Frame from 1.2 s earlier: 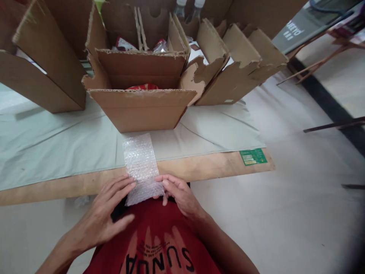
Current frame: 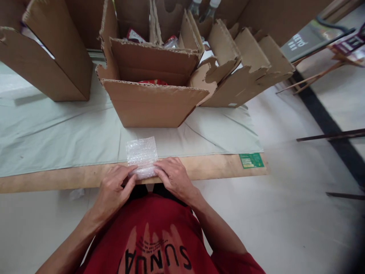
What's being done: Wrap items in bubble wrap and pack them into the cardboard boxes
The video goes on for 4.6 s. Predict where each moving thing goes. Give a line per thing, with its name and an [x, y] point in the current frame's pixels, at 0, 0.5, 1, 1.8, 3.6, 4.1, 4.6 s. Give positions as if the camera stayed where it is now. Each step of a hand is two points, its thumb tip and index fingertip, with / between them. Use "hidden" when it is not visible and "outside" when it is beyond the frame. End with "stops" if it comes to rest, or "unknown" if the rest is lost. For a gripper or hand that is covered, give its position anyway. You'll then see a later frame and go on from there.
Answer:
bubble wrap sheet: [143, 160] [142, 158] [143, 159] [148, 176] hidden [133, 130] [133, 130]
cardboard box with red snack bags: [151, 90] [151, 90] [151, 90] [151, 90] [160, 102] [157, 96] [155, 93]
left hand: [134, 174]/[138, 169] [134, 171]/[134, 162] [134, 163]/[133, 153] [149, 176]/[144, 176] [137, 115]/[143, 109] [134, 113]/[135, 85] [134, 124]/[96, 75]
right hand: [155, 169]/[151, 165] [154, 171]/[146, 167] [151, 170]/[146, 162] [156, 182]/[154, 170] unknown

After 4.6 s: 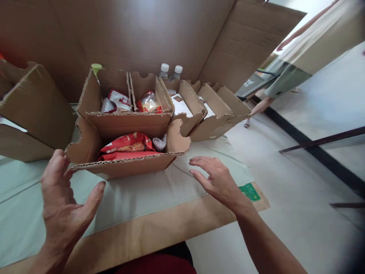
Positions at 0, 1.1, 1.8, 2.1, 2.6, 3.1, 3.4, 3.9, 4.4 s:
cardboard box with red snack bags: [130, 150] [93, 207] [46, 212] [65, 204] [84, 188] [80, 173] [64, 163] [62, 122] [64, 113]
right hand: [192, 169]/[188, 166] [149, 202]/[149, 189] [124, 240]/[123, 202] [134, 206]/[130, 187] [129, 203]/[127, 202] [119, 196]/[116, 188] [116, 188]/[107, 179] [117, 183]/[108, 176] [116, 184]/[108, 181]

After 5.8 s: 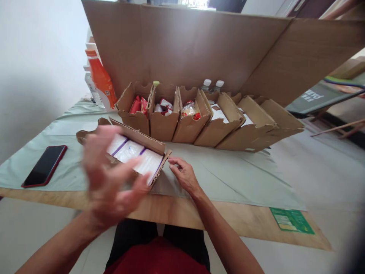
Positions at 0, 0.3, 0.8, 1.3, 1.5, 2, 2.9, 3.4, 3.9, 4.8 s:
cardboard box with white and purple packs: [128, 154] [123, 152] [173, 140] stops
bubble wrap sheet: [93, 132] [93, 132] [93, 132] [95, 125] [89, 134] [165, 195] [170, 185] stops
left hand: [143, 167]/[140, 157] [77, 152]/[93, 154] [142, 153]/[141, 145] [100, 130]/[97, 129] [91, 135]/[90, 137] [146, 185]/[153, 184] [139, 174]/[140, 162] [151, 176]/[153, 174] [149, 174]/[150, 167] [145, 190]/[151, 187]
right hand: [170, 165]/[166, 163] [147, 195]/[161, 165] [184, 159]/[188, 155] [189, 162]/[190, 158] [191, 162]/[192, 158] [171, 195]/[170, 183] [195, 187]/[203, 174] [167, 192]/[162, 182] [193, 181]/[188, 176] [187, 196]/[181, 189]

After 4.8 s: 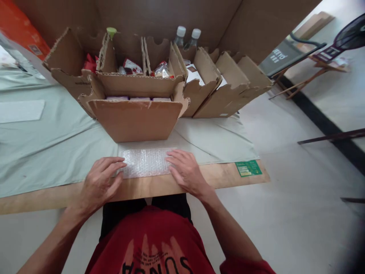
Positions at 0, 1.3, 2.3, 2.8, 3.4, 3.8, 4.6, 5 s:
cardboard box with white and purple packs: [137, 113] [137, 113] [137, 113] [137, 113] [138, 112] [141, 128] [138, 112] [29, 124]
bubble wrap sheet: [147, 162] [135, 108] [150, 96] [140, 98] stops
left hand: [120, 171]/[126, 167] [77, 110]/[72, 103] [132, 95]/[108, 80] unknown
right hand: [166, 167]/[159, 163] [196, 111]/[195, 96] [154, 86]/[170, 99] [189, 99]/[184, 102] [176, 125]/[179, 111] [173, 138]/[175, 129] [164, 137]/[172, 118] [83, 183]/[80, 147]

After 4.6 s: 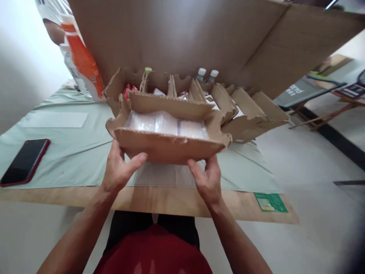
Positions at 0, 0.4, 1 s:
cardboard box with white and purple packs: [167, 133] [85, 133] [86, 122]
left hand: [141, 147]/[128, 132] [21, 111]/[64, 106] [94, 152]/[82, 144]
right hand: [186, 156]/[193, 141] [109, 187]/[113, 155] [131, 166]/[129, 155]

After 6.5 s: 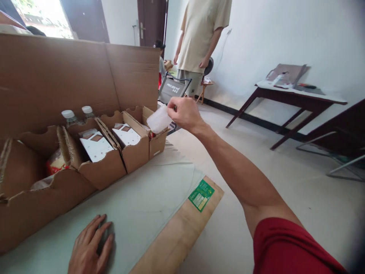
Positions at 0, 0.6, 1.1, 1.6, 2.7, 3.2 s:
bubble wrap pouch: [160, 120] [93, 256] outside [69, 268] [95, 257] [100, 251]
left hand: [108, 234]/[109, 222] [81, 265]/[82, 239] outside outside [96, 270]/[101, 243] [102, 270]/[103, 242]
right hand: [170, 111]/[167, 112] [117, 233]/[122, 239] outside [84, 253]/[93, 248] [117, 119]/[116, 121] unknown

